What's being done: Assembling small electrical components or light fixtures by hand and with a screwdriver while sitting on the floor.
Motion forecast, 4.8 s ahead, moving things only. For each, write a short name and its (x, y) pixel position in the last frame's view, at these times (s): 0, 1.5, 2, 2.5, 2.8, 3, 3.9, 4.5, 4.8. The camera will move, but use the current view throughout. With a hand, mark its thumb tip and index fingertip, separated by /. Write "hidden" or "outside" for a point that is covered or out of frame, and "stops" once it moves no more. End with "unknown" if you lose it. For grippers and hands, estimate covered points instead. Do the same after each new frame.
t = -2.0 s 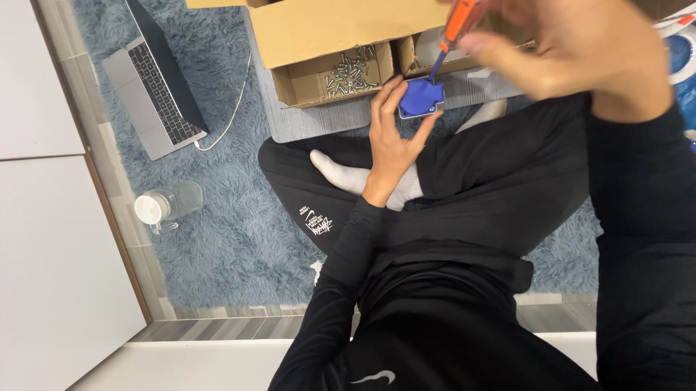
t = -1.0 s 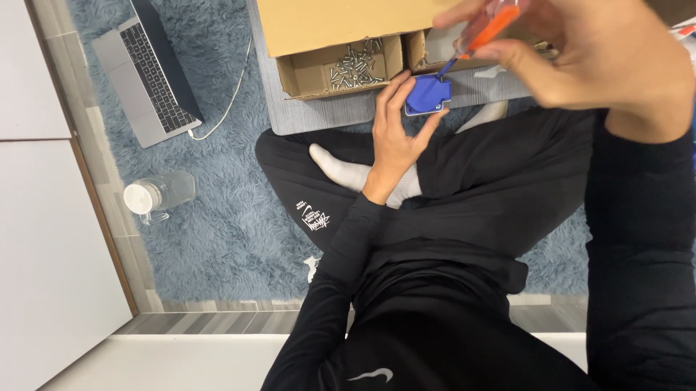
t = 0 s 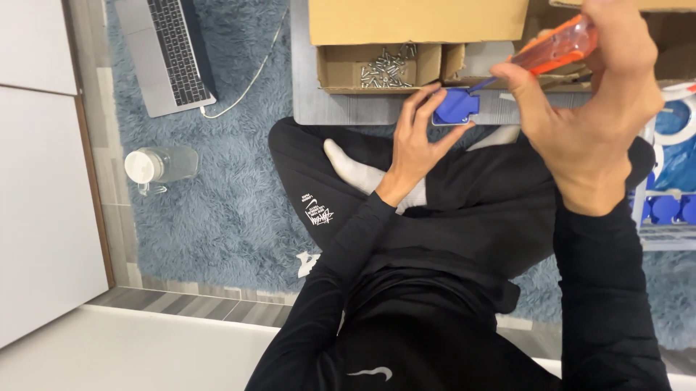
orange-handled screwdriver: (529, 62) (468, 72) (490, 74) (542, 137) (533, 167) (532, 172) (525, 175) (529, 176) (506, 178)
small silver screw: hidden hidden hidden (419, 93) (402, 146) (410, 159) (418, 176) (422, 185) (448, 199)
left hand: (467, 123)/(441, 92) (432, 175)/(419, 149) (423, 173)/(414, 149) (397, 157)/(398, 135) (393, 158)/(401, 136) (403, 165)/(407, 148) (415, 182)/(414, 174) (424, 192)/(425, 180) (449, 152)/(455, 132)
right hand: (495, 53)/(595, 3) (470, 79)/(513, 62) (495, 83)/(544, 70) (572, 146)/(623, 149) (572, 171)/(618, 162) (567, 177)/(610, 166) (554, 172)/(602, 149) (558, 175)/(619, 147) (514, 180)/(555, 143)

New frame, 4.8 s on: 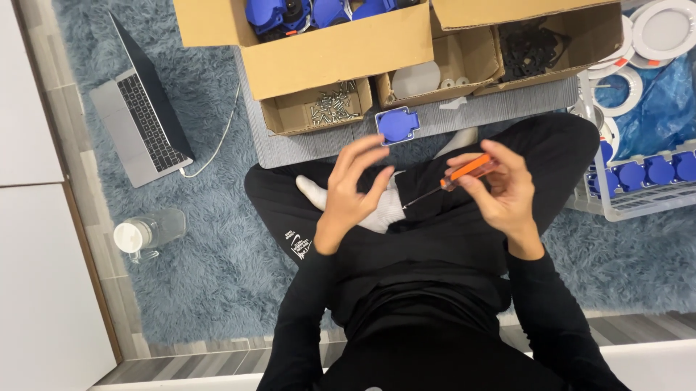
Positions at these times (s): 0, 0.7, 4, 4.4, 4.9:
orange-handled screwdriver: (452, 178) (470, 167) (451, 69) (457, 69) (460, 87)
small silver screw: (405, 207) (422, 187) (425, 124) stops
left hand: (392, 166)/(391, 147) (406, 148)/(400, 120) (416, 147)/(392, 118) stops
right hand: (461, 177)/(484, 138) (479, 167)/(507, 126) (465, 84)/(460, 43) (447, 82)/(463, 14) (429, 87)/(462, 32)

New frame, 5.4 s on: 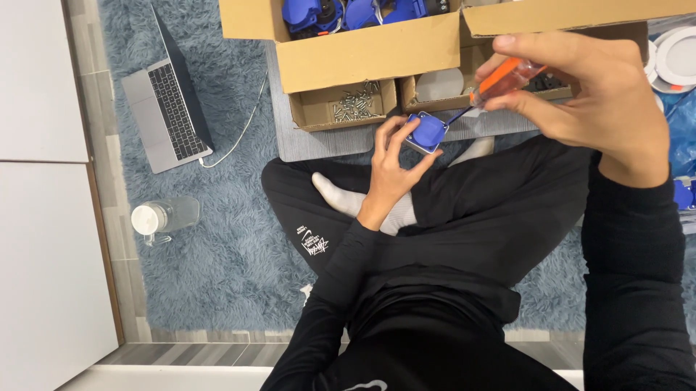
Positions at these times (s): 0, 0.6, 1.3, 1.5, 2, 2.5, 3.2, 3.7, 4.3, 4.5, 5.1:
orange-handled screwdriver: (487, 90) (494, 99) (489, 101) (494, 99) (485, 106) (494, 96) (486, 92) (486, 95) (492, 93) (494, 89) (483, 96)
right hand: (492, 106)/(496, 40) (462, 85)/(509, 47) (471, 100)/(502, 52) (480, 70)/(519, 49) (506, 120)/(495, 70) (473, 60)/(517, 35) (471, 101)/(496, 47) (448, 100)/(500, 41) (478, 97)/(500, 41) (465, 74)/(514, 37) (502, 110)/(505, 49)

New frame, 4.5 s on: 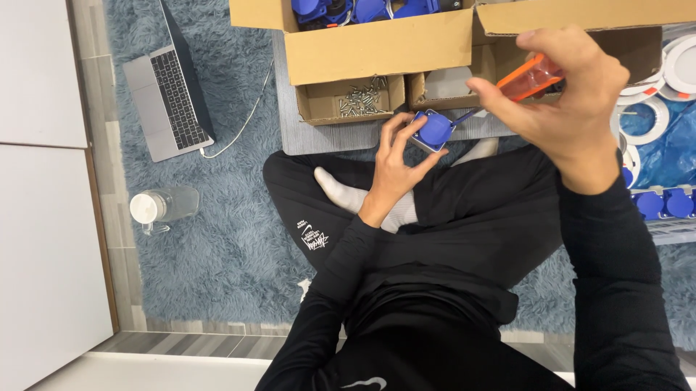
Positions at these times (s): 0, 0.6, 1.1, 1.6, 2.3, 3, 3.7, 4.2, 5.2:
orange-handled screwdriver: (505, 89) (495, 96) (500, 95) (491, 97) (497, 100) (499, 100) (493, 104) (496, 102) (499, 97)
right hand: (476, 73)/(528, 37) (513, 110)/(521, 48) (470, 88)/(526, 42) (501, 116)/(504, 54) (454, 110)/(513, 52) (471, 91)/(518, 51) (513, 117)/(503, 67) (476, 77)/(524, 53) (473, 81)/(523, 42)

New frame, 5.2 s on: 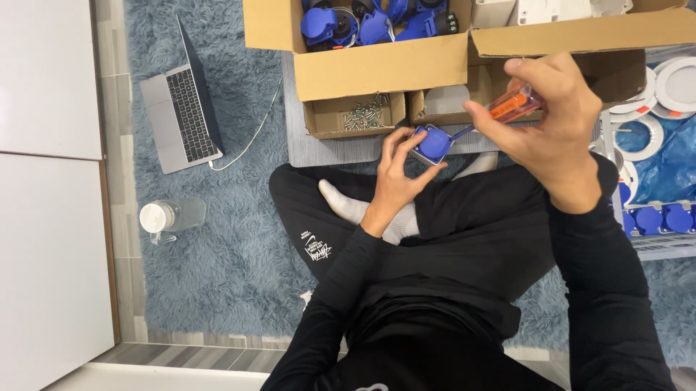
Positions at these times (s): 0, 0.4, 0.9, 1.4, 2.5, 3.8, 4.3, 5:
right hand: (472, 98)/(517, 63) (488, 114)/(509, 47) (472, 113)/(504, 68) (474, 118)/(494, 67) (470, 105)/(506, 68) (502, 134)/(502, 78) (469, 89)/(524, 68) (515, 85)/(560, 58)

